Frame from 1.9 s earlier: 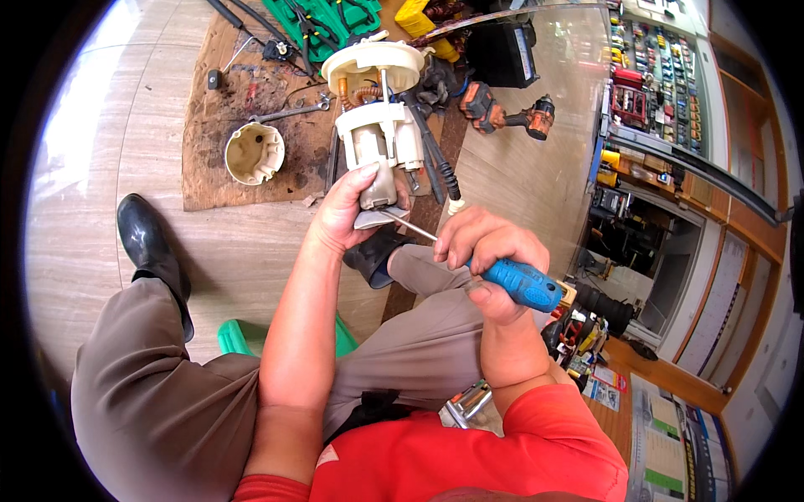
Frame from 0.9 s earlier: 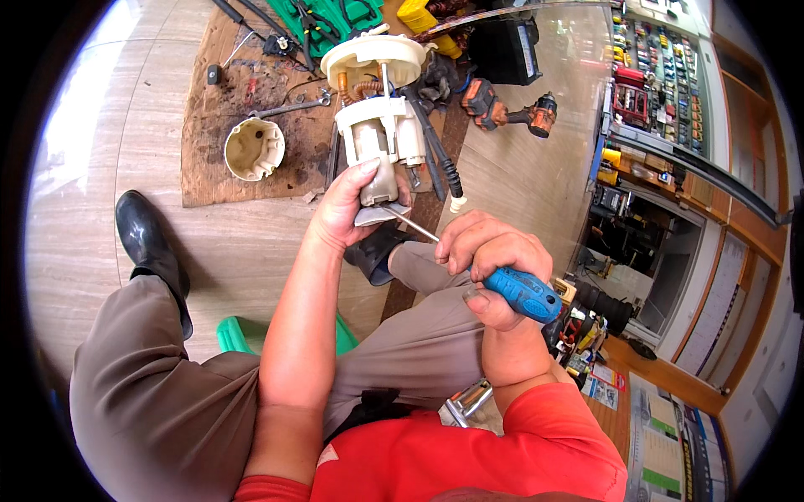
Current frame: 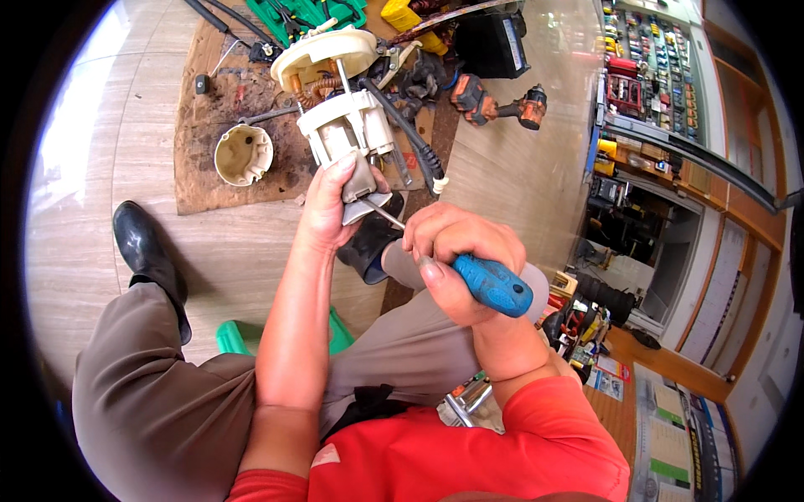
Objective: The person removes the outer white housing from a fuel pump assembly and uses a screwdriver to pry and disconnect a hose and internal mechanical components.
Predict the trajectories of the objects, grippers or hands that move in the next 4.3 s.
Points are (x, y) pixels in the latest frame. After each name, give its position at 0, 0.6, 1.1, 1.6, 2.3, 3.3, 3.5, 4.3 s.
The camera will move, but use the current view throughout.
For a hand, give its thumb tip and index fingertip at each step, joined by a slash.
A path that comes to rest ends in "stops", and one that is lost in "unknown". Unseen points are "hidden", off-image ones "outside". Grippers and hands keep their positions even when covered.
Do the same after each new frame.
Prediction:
blue-handled screwdriver: (460, 261) (439, 295) (448, 277) (432, 285) (435, 287) (440, 277) (439, 278) (433, 268)
left hand: (343, 153)/(374, 169) (323, 161)/(368, 182) (324, 162)/(372, 179) (327, 157)/(367, 175) (316, 150)/(359, 168) (328, 153)/(357, 159) (328, 153)/(357, 159) (327, 153)/(361, 167)
right hand: (421, 263)/(443, 261) (398, 312)/(427, 295) (410, 297)/(436, 277) (392, 284)/(416, 279) (393, 297)/(422, 280) (395, 289)/(426, 274) (397, 288)/(427, 273) (388, 269)/(412, 266)

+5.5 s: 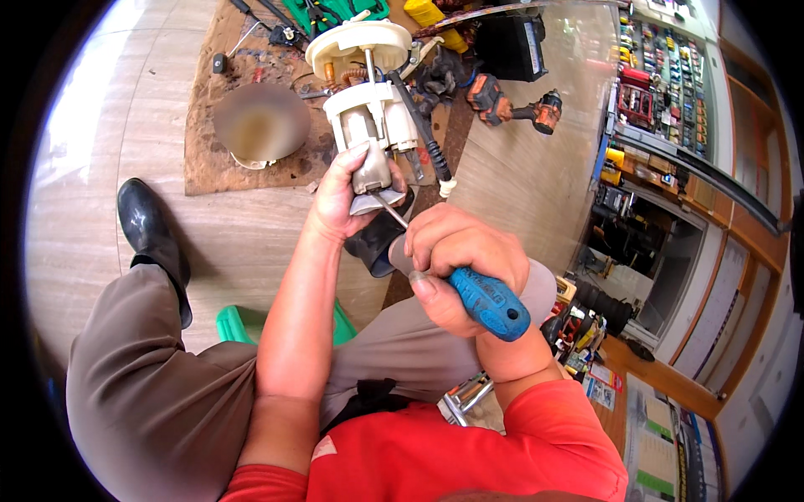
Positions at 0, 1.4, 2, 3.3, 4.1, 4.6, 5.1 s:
white fuel pump assembly: (367, 102) (348, 87) stops
blue-handled screwdriver: (459, 276) (430, 297) (428, 297) (468, 265) (453, 281) (437, 294) (429, 297)
left hand: (351, 144)/(391, 166) (319, 129)/(370, 156) (319, 133)/(365, 150) (340, 135)/(378, 154) (328, 129)/(372, 156) (323, 123)/(373, 157) (317, 128)/(369, 167)
right hand: (414, 279)/(441, 271) (393, 315)/(418, 298) (398, 320)/(421, 302) (423, 291)/(452, 267) (409, 304)/(438, 285) (395, 319)/(429, 292) (394, 311)/(417, 297)

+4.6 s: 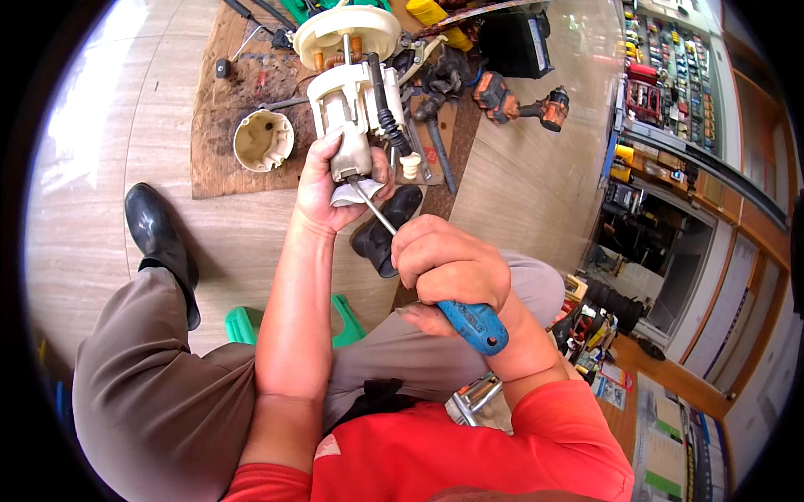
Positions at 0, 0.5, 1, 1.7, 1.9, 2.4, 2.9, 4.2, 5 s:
blue-handled screwdriver: (440, 295) (431, 298) (424, 299) (478, 225) (475, 218) (469, 231) (435, 291) (452, 276) (434, 285)
left hand: (325, 125)/(376, 158) (319, 130)/(372, 168) (321, 131)/(370, 163) (334, 131)/(373, 154) (336, 130)/(375, 150) (339, 133)/(375, 150) (329, 130)/(371, 150) (333, 131)/(370, 149) (329, 126)/(366, 142)
right hand: (397, 321)/(431, 294) (397, 312)/(419, 298) (390, 315)/(415, 302) (476, 249)/(487, 223) (483, 234)/(484, 214) (457, 259)/(468, 234) (403, 301)/(431, 292) (413, 302)/(442, 282) (397, 292)/(426, 284)

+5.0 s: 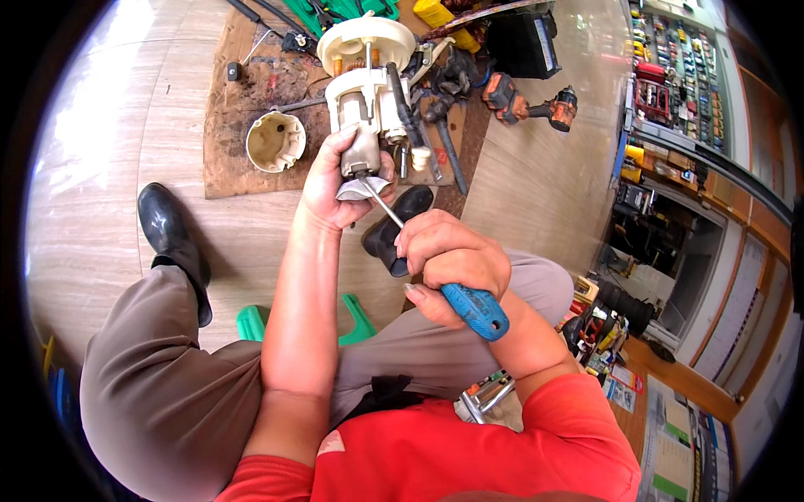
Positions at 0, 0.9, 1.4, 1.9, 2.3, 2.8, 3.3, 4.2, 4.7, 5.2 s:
blue-handled screwdriver: (442, 281) (442, 289) (463, 266) (438, 281) (427, 294) (422, 291) (463, 276) (478, 206) stops
left hand: (340, 127)/(377, 143) (336, 129)/(375, 142) (347, 131)/(381, 146) (342, 131)/(376, 143) (340, 127)/(381, 145) (343, 129)/(385, 150) (336, 130)/(374, 144) (349, 128)/(383, 146) (349, 126)/(385, 143) (371, 130)/(393, 149)
right hand: (406, 288)/(434, 280) (406, 312)/(435, 292) (428, 289)/(454, 267) (402, 292)/(429, 279) (392, 301)/(419, 291) (392, 296)/(416, 289) (424, 301)/(451, 280) (500, 217)/(496, 199) (498, 220)/(493, 201) (494, 196)/(494, 186)

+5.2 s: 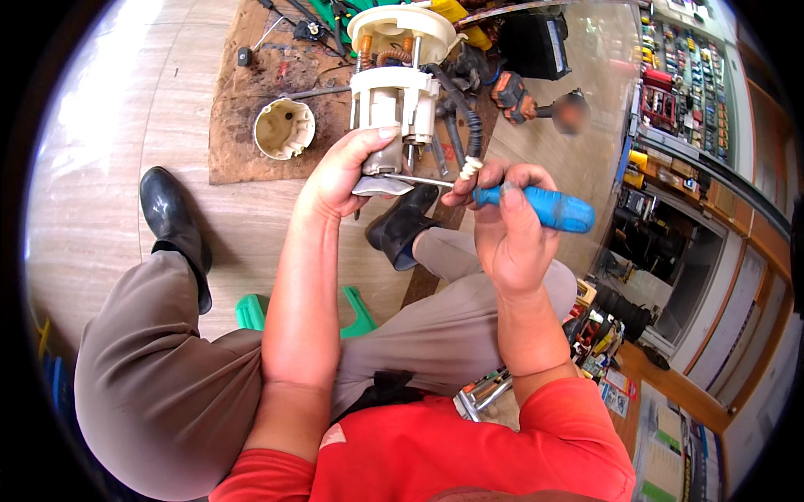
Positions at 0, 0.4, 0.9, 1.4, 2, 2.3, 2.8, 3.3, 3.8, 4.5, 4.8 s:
white fuel pump assembly: (393, 87) (402, 92) (377, 79) (373, 80) (377, 82) (376, 83) (361, 77) (342, 92) (338, 92) (326, 102) (323, 96)
blue-handled screwdriver: (495, 196) (497, 189) (494, 226) (487, 226) (476, 228) (470, 232) (467, 208) (426, 203) (417, 206) (395, 206) (392, 202)
left hand: (385, 120)/(406, 141) (381, 131)/(407, 151) (346, 119)/(393, 137) (345, 119)/(384, 137) (356, 121)/(391, 143) (360, 123)/(389, 143) (354, 114)/(378, 130) (341, 123)/(360, 132) (324, 124)/(348, 130) (319, 130)/(338, 137) (313, 125)/(336, 133)
right hand: (510, 191)/(509, 182) (526, 179)/(513, 173) (517, 282)/(503, 213) (482, 265)/(532, 222) (468, 259)/(516, 223) (455, 257)/(501, 229) (458, 237)/(528, 205) (447, 230)/(456, 202) (435, 235)/(443, 205) (413, 232)/(402, 202) (412, 231)/(400, 203)

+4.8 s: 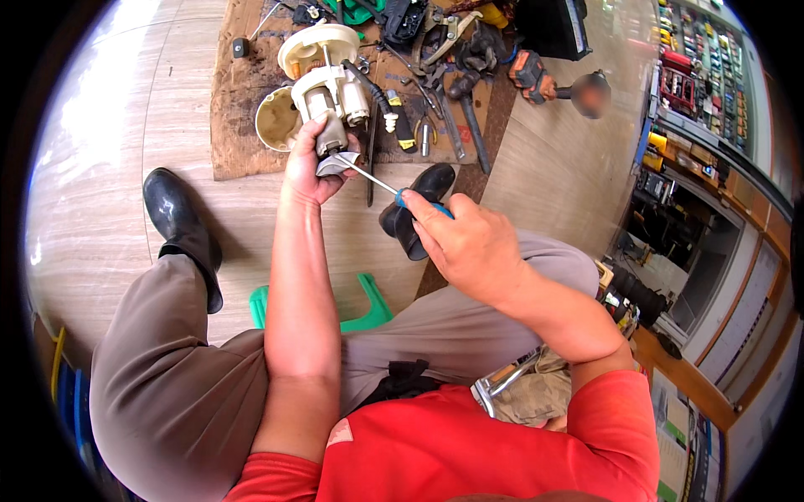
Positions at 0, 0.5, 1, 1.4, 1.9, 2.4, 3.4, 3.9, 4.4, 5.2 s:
white fuel pump assembly: (327, 83) (320, 77) (324, 78) (316, 77) (311, 70) (310, 64) (311, 65) (311, 69) (302, 63) (318, 64)
left hand: (317, 114)/(343, 122) (309, 110)/(337, 116) (316, 110)/(340, 114) (312, 106)/(334, 113) (301, 98)/(331, 105) (292, 99)/(328, 106) (307, 98)/(334, 105) (303, 100)/(333, 108) (290, 96)/(328, 105) (301, 99)/(337, 107)
right hand: (426, 229)/(412, 199) (422, 226)/(409, 193) (437, 224)/(421, 189) (423, 222)/(413, 188) (422, 220)/(408, 187) (437, 235)/(422, 193) (433, 227)/(416, 189) (429, 228)/(411, 193) (424, 227)/(405, 188) (450, 239)/(433, 192)

